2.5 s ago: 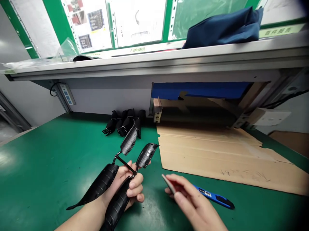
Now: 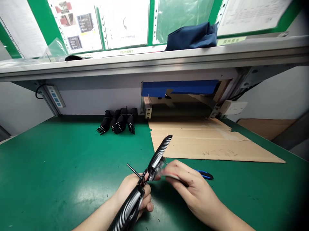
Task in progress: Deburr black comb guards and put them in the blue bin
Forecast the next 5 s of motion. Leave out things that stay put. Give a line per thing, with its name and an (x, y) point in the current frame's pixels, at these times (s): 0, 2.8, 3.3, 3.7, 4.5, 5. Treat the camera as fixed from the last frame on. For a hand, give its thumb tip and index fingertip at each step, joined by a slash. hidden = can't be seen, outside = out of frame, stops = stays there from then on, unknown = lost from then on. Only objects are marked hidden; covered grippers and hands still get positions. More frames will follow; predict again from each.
red square pad: (173, 177) hidden (158, 184) stops
pair of black comb guards: (129, 209) (66, 170) (111, 183) (113, 170) (129, 170) (131, 172)
thin black plastic sprue: (138, 175) (45, 159) (115, 168) (111, 149) (87, 150) outside
left hand: (148, 172)/(159, 178) (85, 142)/(84, 151) (123, 152)/(120, 161) (119, 144)/(119, 154) (123, 146)/(128, 151) (62, 126)/(62, 124)
right hand: (169, 174)/(161, 179) (115, 157)/(111, 149) (165, 171)/(152, 170) (157, 157)/(157, 155) unknown

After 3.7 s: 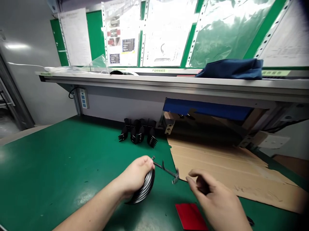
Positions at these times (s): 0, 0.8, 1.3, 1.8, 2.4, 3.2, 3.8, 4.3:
blue utility knife: (249, 221) (249, 221) (249, 221) (249, 221) (213, 187) (217, 209) (214, 211) (215, 207)
pair of black comb guards: (144, 187) (169, 193) (168, 195) (167, 198) (170, 211) (181, 225) (181, 228) (181, 224)
thin black plastic sprue: (166, 170) (150, 168) (38, 123) hidden hidden hidden hidden hidden
left hand: (154, 161)/(152, 172) (162, 165)/(164, 171) (100, 131)/(98, 128) (171, 187)/(177, 193) (172, 188)/(179, 204) (192, 215)/outside (187, 220)/outside (187, 214)/outside

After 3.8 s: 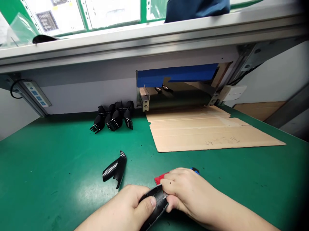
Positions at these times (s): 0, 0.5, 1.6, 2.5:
pair of black comb guards: (154, 205) (152, 202) (147, 196) (150, 194)
left hand: (157, 196)/(156, 212) (157, 191)/(156, 207) (151, 180)/(154, 187) (154, 182)/(159, 192)
right hand: (165, 202)/(175, 198) (164, 195)/(167, 184) (167, 197)/(172, 190) (158, 189)/(169, 191)

